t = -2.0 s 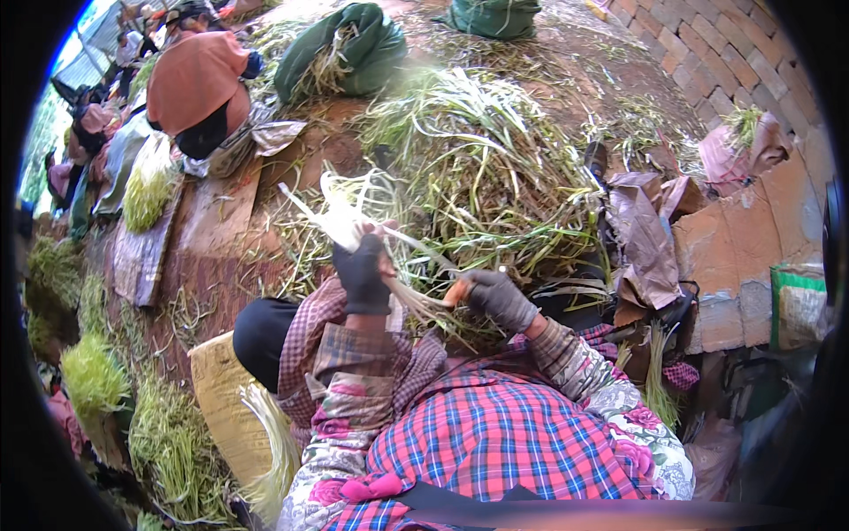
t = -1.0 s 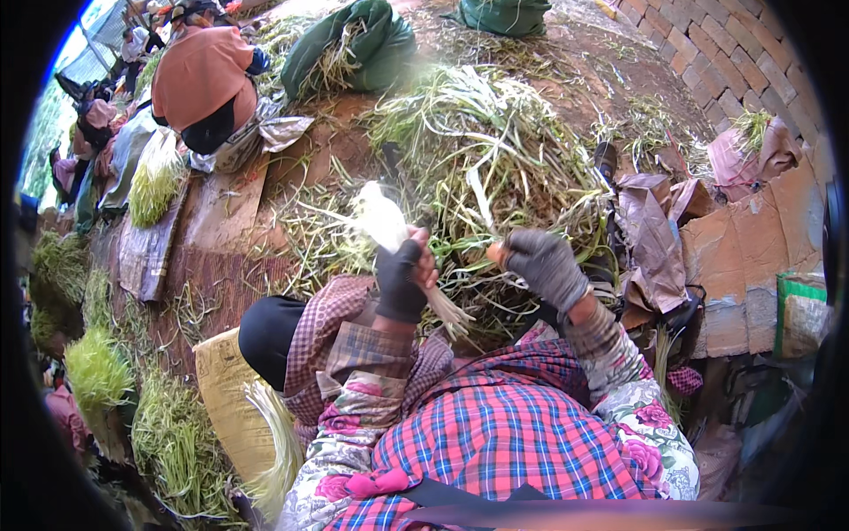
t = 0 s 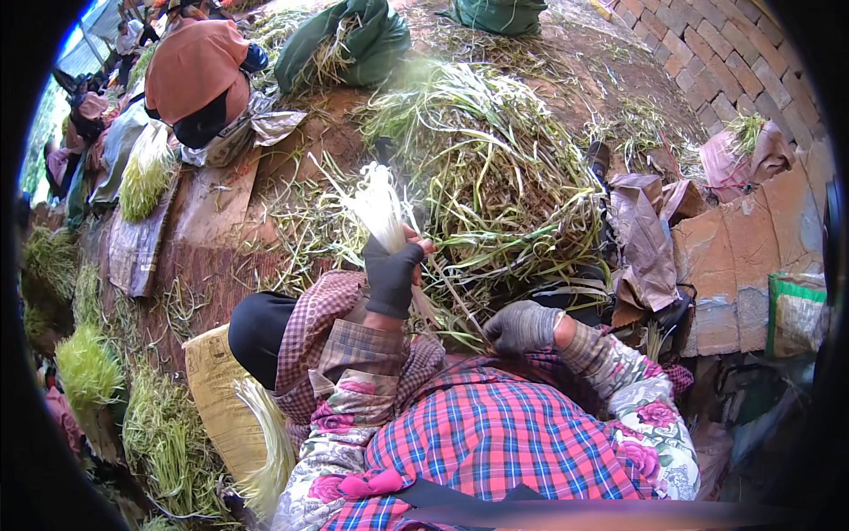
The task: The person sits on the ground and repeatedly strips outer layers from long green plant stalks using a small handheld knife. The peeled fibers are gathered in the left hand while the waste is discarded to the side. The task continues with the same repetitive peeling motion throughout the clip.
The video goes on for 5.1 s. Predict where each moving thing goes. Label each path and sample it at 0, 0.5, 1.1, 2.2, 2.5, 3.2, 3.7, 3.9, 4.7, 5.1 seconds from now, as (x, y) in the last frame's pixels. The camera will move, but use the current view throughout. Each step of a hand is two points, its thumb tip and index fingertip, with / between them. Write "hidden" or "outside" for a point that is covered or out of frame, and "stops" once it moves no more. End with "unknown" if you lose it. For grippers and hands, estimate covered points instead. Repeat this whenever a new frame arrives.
bundle of peeled white stalks: (391, 236) (392, 223) (417, 243) (397, 240) (410, 243) (324, 250) (358, 246) (416, 241) (383, 238) (400, 242)
long green stalk: hidden hidden (465, 230) (449, 250) (436, 232) (442, 241) (422, 225) (412, 193) (447, 242) (437, 237)
left hand: (423, 242)/(412, 235) (411, 234)/(406, 231) (447, 251)/(438, 241) (435, 244)/(418, 229) (441, 250)/(432, 235) (325, 228)/(331, 217) (373, 227)/(369, 208) (436, 237)/(438, 228) (406, 232)/(400, 223) (418, 238)/(412, 232)
right hand: (494, 348)/(490, 341) (529, 168)/(536, 161) (469, 283)/(472, 261) (482, 247)/(490, 226) (452, 266)/(455, 261) (604, 269)/(606, 262) (486, 270)/(478, 278) (472, 268)/(468, 270) (500, 240)/(505, 234) (479, 310)/(471, 297)

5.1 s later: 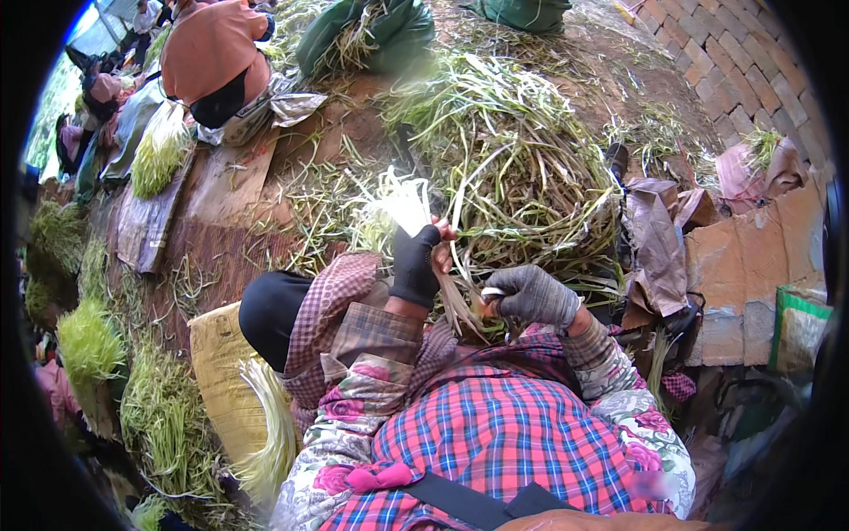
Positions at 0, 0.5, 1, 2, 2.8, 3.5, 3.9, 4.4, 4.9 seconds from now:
bundle of peeled white stalks: (419, 228) (412, 226) (415, 227) (428, 226) (442, 226) (398, 224) (368, 223) (384, 222) (407, 220)
long green stalk: hidden hidden hidden (465, 228) (476, 218) (442, 264) (519, 274) (426, 276) (430, 200)
left hand: (438, 225)/(432, 219) (434, 220)/(429, 217) (435, 222)/(431, 217) (461, 235)/(451, 227) (473, 246)/(465, 227) (421, 226)/(411, 208) (392, 211)/(381, 202) (405, 212)/(393, 205) (433, 220)/(423, 209)
right hand: (495, 301)/(488, 288) (538, 160)/(542, 157) (540, 152)/(549, 146) (478, 255)/(481, 256) (486, 261)/(480, 263) (491, 347)/(483, 339) (726, 342)/(703, 345) (516, 270)/(522, 228) (465, 279)/(458, 255)

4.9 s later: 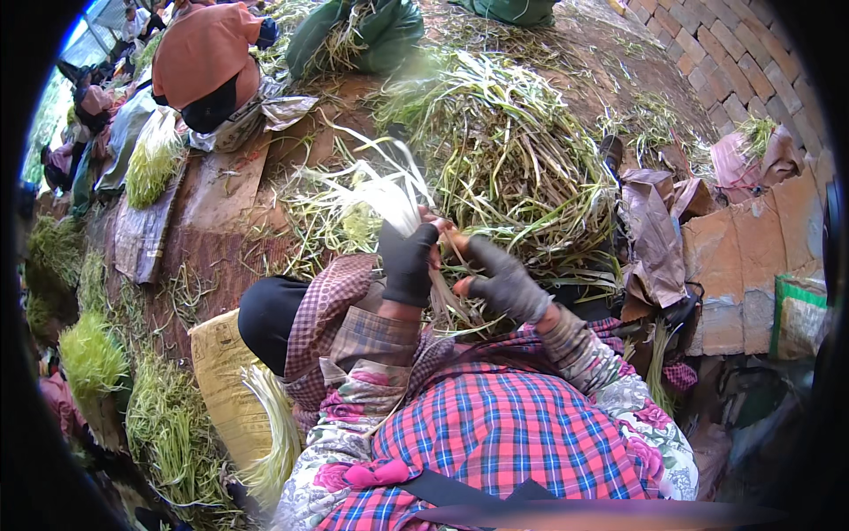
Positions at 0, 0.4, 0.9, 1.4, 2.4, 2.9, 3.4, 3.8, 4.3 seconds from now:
bundle of peeled white stalks: (405, 220) (393, 221) (395, 224) (394, 232) (407, 226) (411, 225) (385, 223) (375, 226) (411, 228)
long green stalk: (427, 199) (465, 132) hidden hidden hidden hidden hidden hidden hidden
long green stalk: hidden hidden hidden (542, 113) (445, 230) (450, 226) (458, 243) (454, 233) (452, 188)
left hand: (431, 219)/(420, 208) (421, 213)/(413, 206) (400, 209)/(407, 204) (400, 209)/(400, 211) (445, 228)/(427, 212) (447, 228)/(433, 218) (420, 219)/(404, 207) (408, 216)/(395, 206) (440, 218)/(428, 203)
right hand: (463, 278)/(456, 254) (540, 231)/(526, 238) (543, 146)/(548, 143) (561, 161)/(557, 154) (486, 253)/(492, 255) (484, 243)/(485, 246) (526, 253)/(539, 252) (518, 253)/(513, 251) (500, 250)/(496, 251)

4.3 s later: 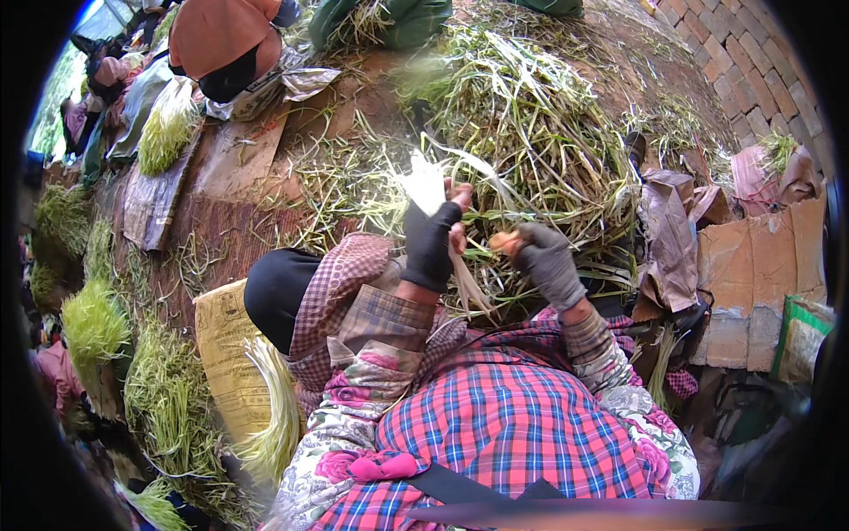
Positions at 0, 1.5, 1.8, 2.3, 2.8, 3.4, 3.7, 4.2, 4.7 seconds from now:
bundle of peeled white stalks: (432, 206) (431, 204) (420, 201) (437, 205) (461, 206) (446, 208) (457, 204) (426, 203) (375, 195)
long green stalk: hidden hidden hidden (493, 191) (495, 203) (484, 201) (494, 197) (466, 192) (464, 226)
left hand: (464, 197)/(452, 181) (464, 200)/(461, 184) (437, 187)/(437, 178) (469, 201)/(458, 187) (494, 226)/(482, 203) (483, 218)/(472, 191) (493, 222)/(482, 198) (461, 212)/(450, 184) (410, 186)/(400, 164)
right hand: (523, 235)/(518, 237) (503, 218)/(499, 216) (569, 137)/(573, 135) (521, 258)/(521, 252) (494, 240)/(490, 234) (484, 273)/(479, 266) (492, 238)/(489, 237) (490, 283)/(491, 285) (600, 295)/(611, 286)

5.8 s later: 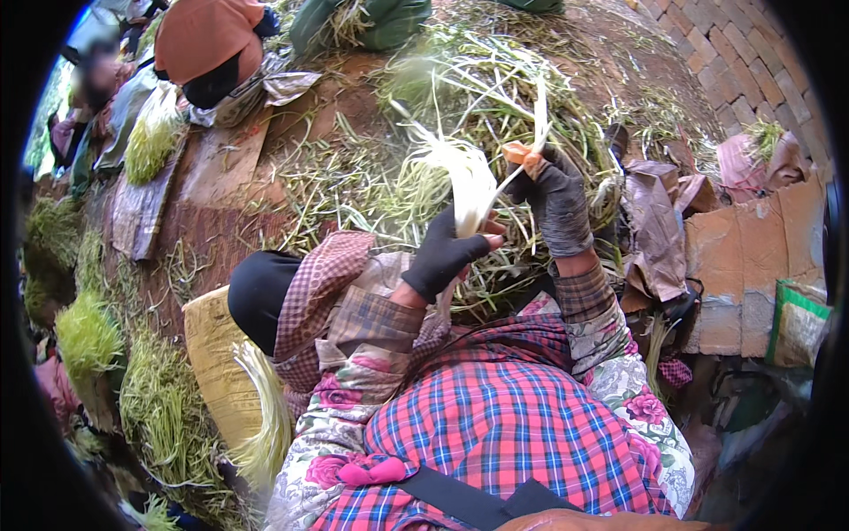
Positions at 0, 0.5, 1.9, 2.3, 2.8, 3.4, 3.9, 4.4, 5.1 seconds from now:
bundle of peeled white stalks: (468, 210) (391, 197) (421, 204) (433, 208) (407, 205) (375, 203) (400, 208) (403, 212) (396, 205)
long green stalk: (520, 167) (461, 235) hidden hidden hidden hidden hidden hidden hidden
long green stalk: hidden hidden (467, 222) (469, 218) (457, 231) (413, 231) (450, 236) hidden hidden
left hand: (491, 233)/(486, 212) (408, 185)/(411, 182) (454, 203)/(447, 200) (463, 223)/(456, 209) (435, 208)/(424, 194) (383, 189)/(372, 182) (427, 198)/(416, 191) (416, 193)/(420, 182) (411, 189)/(408, 185)
right hand: (539, 157)/(522, 149) (529, 263)/(514, 263) (500, 268)/(504, 251) (482, 268)/(478, 260) (479, 291)/(478, 283) (688, 254)/(694, 237) (476, 295)/(470, 292) (505, 189)/(497, 184) (588, 121)/(595, 117)

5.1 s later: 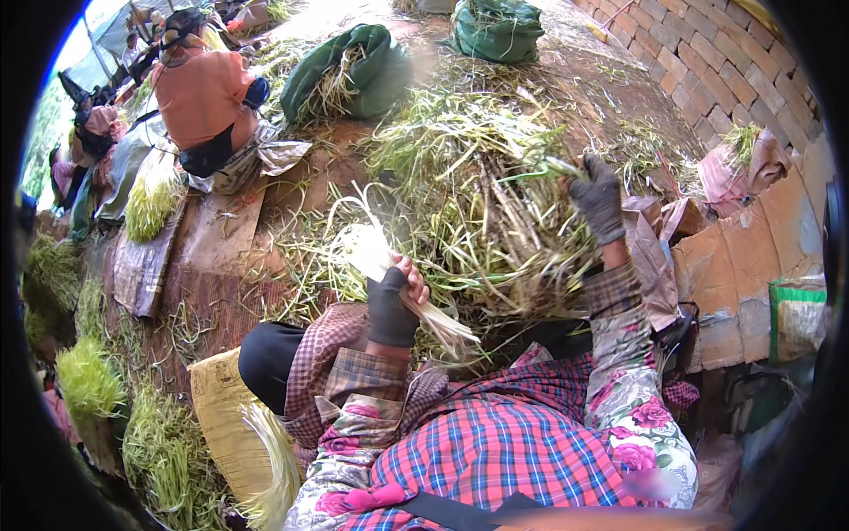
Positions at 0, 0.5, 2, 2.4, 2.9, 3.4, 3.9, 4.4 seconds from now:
bundle of peeled white stalks: (391, 275) (400, 275) (406, 276) (404, 281) (400, 278) (370, 279) (361, 274) (365, 274)
clump of unpeeled green stalks: hidden hidden (522, 172) (521, 187) (626, 92) (562, 176) (529, 213) (527, 212)
left hand: (404, 260)/(401, 256) (413, 258)/(410, 255) (421, 264)/(417, 258) (419, 262)/(416, 258) (416, 263)/(413, 255) (377, 252)/(376, 245) (362, 250)/(363, 243) (366, 249)/(367, 244)
right hand: (566, 177)/(572, 172) (565, 191)/(592, 168) (585, 185)/(594, 179) (515, 237)/(532, 223) (602, 129)/(601, 114) (557, 209)/(552, 209) (536, 234)/(536, 224) (543, 225)/(545, 207)

